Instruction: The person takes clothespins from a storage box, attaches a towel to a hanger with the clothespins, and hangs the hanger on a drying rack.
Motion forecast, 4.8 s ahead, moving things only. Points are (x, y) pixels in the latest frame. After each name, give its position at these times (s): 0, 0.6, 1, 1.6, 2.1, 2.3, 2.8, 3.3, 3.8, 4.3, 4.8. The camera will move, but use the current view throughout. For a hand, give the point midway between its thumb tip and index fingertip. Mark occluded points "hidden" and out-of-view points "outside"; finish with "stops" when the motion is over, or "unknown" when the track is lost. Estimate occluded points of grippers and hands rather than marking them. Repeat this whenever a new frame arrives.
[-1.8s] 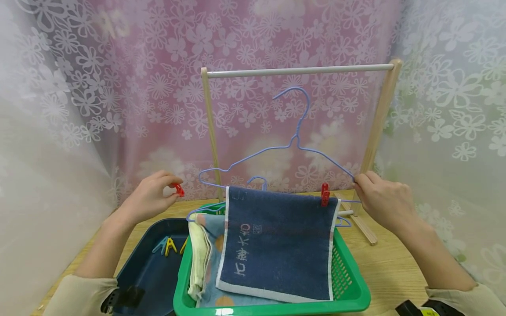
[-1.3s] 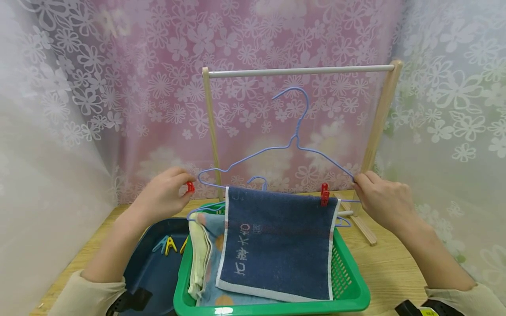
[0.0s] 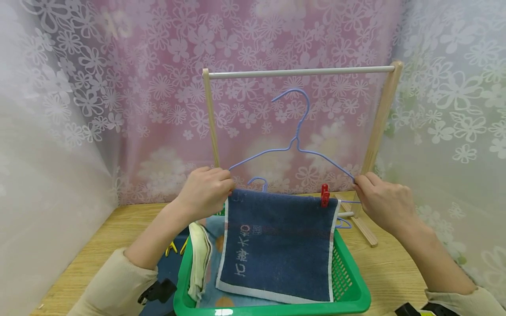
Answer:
red clothespin: hidden hidden hidden (234, 197) (236, 188) (241, 180) (261, 161) (273, 150) (280, 146) (292, 139) (302, 138)
red clothespin: (325, 196) (326, 195) (326, 195) (326, 195) (329, 195) (336, 189) (358, 180) (370, 173) (375, 171) (384, 167) (387, 165)
blue wire hanger: (295, 146) (296, 147) (296, 147) (295, 145) (298, 142) (306, 135) (335, 117) (349, 106) (354, 104) (367, 101) (370, 102)
navy towel with white trim: (278, 246) (279, 246) (279, 246) (279, 246) (281, 247) (286, 239) (300, 227) (311, 217) (315, 215) (322, 207) (327, 203)
left hand: (237, 189) (240, 192) (243, 193) (242, 188) (235, 185) (228, 182) (219, 174) (223, 173) (227, 171) stops
right hand: (363, 186) (364, 185) (364, 184) (364, 184) (369, 182) (377, 178) (404, 172) (418, 163) (422, 165) (433, 162) (437, 162)

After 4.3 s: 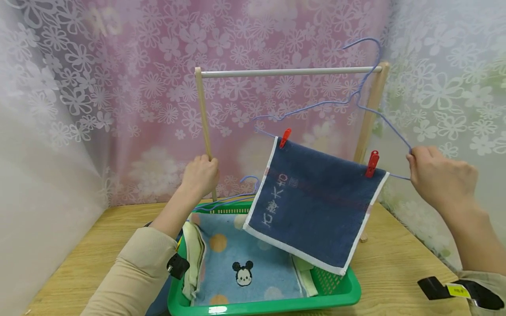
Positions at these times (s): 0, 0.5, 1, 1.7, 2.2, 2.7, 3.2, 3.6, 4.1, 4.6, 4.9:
red clothespin: (285, 138) (294, 137) (305, 128) (312, 125) (314, 127) (317, 131) (320, 138) stops
red clothespin: (372, 164) (376, 162) (382, 155) (383, 153) (382, 155) (383, 157) (381, 163) stops
blue wire hanger: (356, 100) (359, 102) (367, 95) (370, 94) (368, 98) (366, 102) (364, 110) stops
navy towel with white trim: (314, 204) (319, 200) (330, 184) (335, 177) (340, 176) (344, 181) (346, 187) (345, 189) (343, 189) (342, 184) (342, 184)
left hand: (220, 168) (220, 169) (221, 168) (221, 168) (220, 169) (220, 170) (220, 170) (220, 169) (221, 171) (215, 175) (210, 187)
right hand: (418, 158) (421, 159) (426, 155) (424, 153) (427, 156) (424, 159) (421, 162) (415, 164) (411, 164) (371, 163) (340, 176)

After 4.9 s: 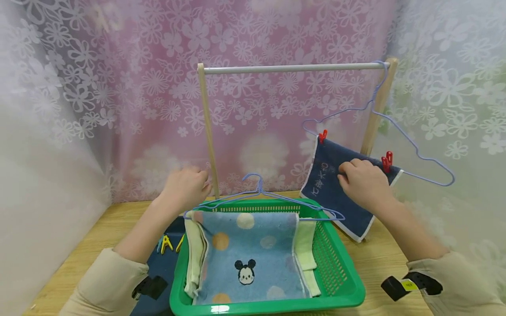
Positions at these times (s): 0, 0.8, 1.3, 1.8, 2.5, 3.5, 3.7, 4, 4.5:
blue wire hanger: (260, 190) (260, 190) (260, 190) (261, 190) (259, 184) (261, 174) (262, 172) (270, 170) (292, 155)
light blue Mickey towel: (249, 256) (249, 256) (249, 256) (249, 257) (248, 257) (247, 257) (248, 257) (249, 255) (257, 248)
left hand: (212, 186) (205, 246) (203, 256) (203, 259) stops
right hand: (345, 175) (312, 194) (309, 208) (311, 207) (312, 199) (316, 196) (317, 195) (324, 194) (345, 186)

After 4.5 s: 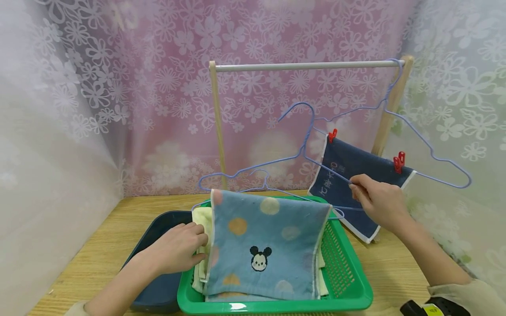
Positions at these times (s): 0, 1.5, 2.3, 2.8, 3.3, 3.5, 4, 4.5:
blue wire hanger: (302, 154) (330, 129) (330, 133) (330, 135) stops
light blue Mickey towel: (266, 245) (277, 214) (277, 215) stops
left hand: (208, 255) (183, 220) (182, 215) (181, 221) (186, 226) (189, 231) (193, 239) (198, 238)
right hand: (355, 186) (382, 169) (381, 174) stops

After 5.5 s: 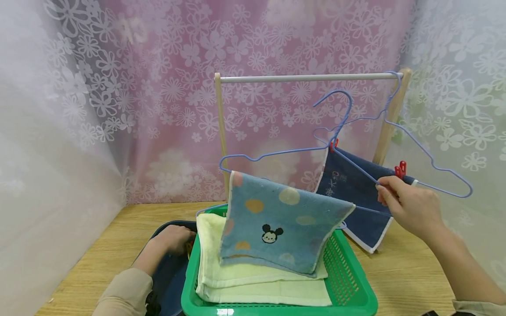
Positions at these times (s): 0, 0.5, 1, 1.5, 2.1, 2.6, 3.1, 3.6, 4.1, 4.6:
left hand: (195, 246) (193, 245) (202, 249) (200, 247) (198, 247) (206, 251) (206, 250) (200, 244) (201, 233) (194, 224)

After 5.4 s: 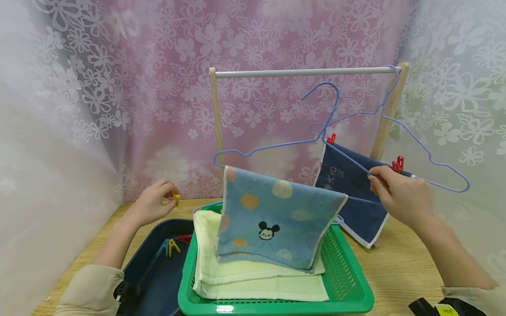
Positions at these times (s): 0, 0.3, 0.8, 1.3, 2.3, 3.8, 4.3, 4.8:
blue wire hanger: (321, 138) (318, 137) (314, 133) (310, 132) (309, 135) (303, 138) stops
yellow clothespin: (176, 199) (174, 196) (176, 190) (181, 183) (225, 176) (234, 179) (233, 179) (235, 173)
left hand: (184, 199) (183, 198) (184, 186) (189, 182) (228, 171) (237, 173) (239, 174) (224, 182)
right hand: (374, 176) (368, 178) (365, 175) (366, 171) (363, 174) stops

